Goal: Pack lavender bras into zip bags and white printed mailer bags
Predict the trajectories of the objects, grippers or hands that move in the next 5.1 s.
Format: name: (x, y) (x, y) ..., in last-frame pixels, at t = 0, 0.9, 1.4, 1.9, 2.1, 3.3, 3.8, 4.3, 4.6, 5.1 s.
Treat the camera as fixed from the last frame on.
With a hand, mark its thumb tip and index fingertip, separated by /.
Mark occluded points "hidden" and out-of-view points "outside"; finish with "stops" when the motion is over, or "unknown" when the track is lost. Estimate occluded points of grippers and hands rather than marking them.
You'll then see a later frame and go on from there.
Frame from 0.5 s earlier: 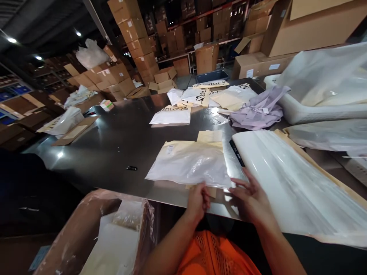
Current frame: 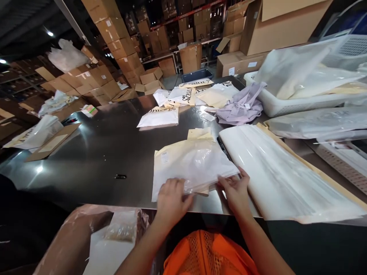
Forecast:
white and cream printed zip bag: (192, 167) (213, 164) (189, 173) (156, 159) (148, 156) (143, 155) stops
lavender bra: hidden hidden hidden (201, 168) (202, 174) (191, 178) (204, 174) (209, 180) (205, 181) (190, 162)
clear plastic bra insert: hidden hidden hidden hidden hidden (207, 157) (78, 204) hidden hidden hidden
left hand: (192, 196)/(187, 186) (190, 172)/(192, 165) (169, 151)/(167, 155) unknown

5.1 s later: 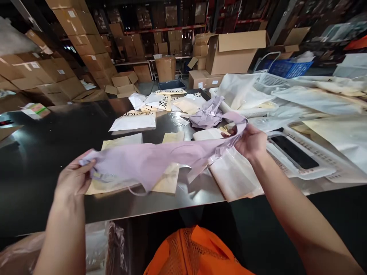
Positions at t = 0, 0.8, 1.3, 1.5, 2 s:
lavender bra: (169, 159) (163, 166) (174, 168) (185, 165) (165, 173)
left hand: (97, 163)/(93, 151) (39, 166)/(21, 156) (99, 159)/(90, 147) (152, 152)/(148, 138) (144, 206)/(149, 201)
right hand: (245, 119)/(236, 126) (291, 84)/(310, 75) (241, 112)/(240, 104) (226, 108)/(219, 99) (170, 156)/(169, 152)

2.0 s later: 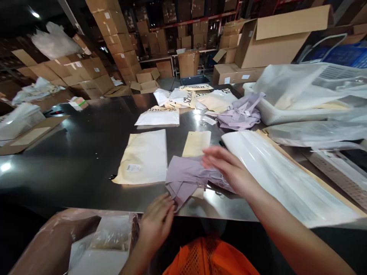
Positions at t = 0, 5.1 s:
white and cream printed zip bag: (142, 157) (193, 163)
lavender bra: (192, 176) (202, 168)
left hand: (171, 208)/(175, 204) (186, 164)/(188, 150)
right hand: (207, 161)/(203, 155) (230, 178)/(228, 169)

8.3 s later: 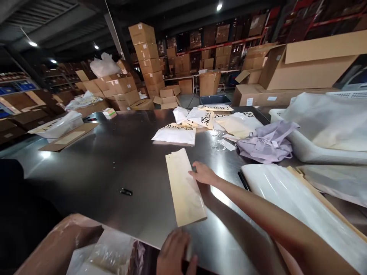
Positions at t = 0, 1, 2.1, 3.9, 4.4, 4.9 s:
white and cream printed zip bag: (175, 134) (186, 128) (198, 217) (200, 235) (209, 211) (220, 206)
folded cream bag: (185, 186) (160, 166) stops
left hand: (198, 254)/(197, 230) (174, 207)/(169, 191) (150, 255)/(144, 272) (183, 191)/(176, 191) (196, 226)/(212, 223) (194, 272)/(195, 268)
right hand: (190, 170)/(193, 165) (216, 127)/(208, 126) (215, 231)/(220, 254) unknown

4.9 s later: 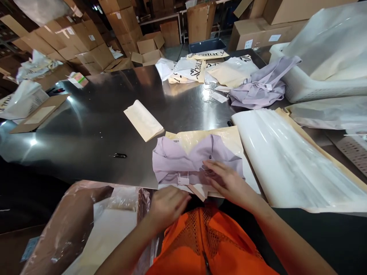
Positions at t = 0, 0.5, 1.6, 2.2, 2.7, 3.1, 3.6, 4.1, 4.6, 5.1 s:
lavender bra: (194, 161) (194, 162) (189, 172) (187, 171) (186, 173) (189, 173) (189, 170) (190, 171) (190, 173) (187, 171)
left hand: (189, 198)/(190, 196) (162, 156)/(166, 160) (188, 193)/(194, 185) (191, 185)/(186, 197) (191, 177)/(188, 191) (191, 179)/(189, 193) (170, 176)/(172, 191) (188, 192)/(186, 200) (179, 193)/(177, 201) (203, 188)/(201, 202)
right hand: (209, 178)/(200, 162) (230, 165)/(224, 163) (217, 192)/(208, 194) (201, 171)/(206, 173) (196, 164)/(200, 167) (200, 154)/(203, 157) (224, 154)/(231, 165) (231, 152)/(228, 149) (219, 208)/(225, 220) (212, 180)/(207, 174)

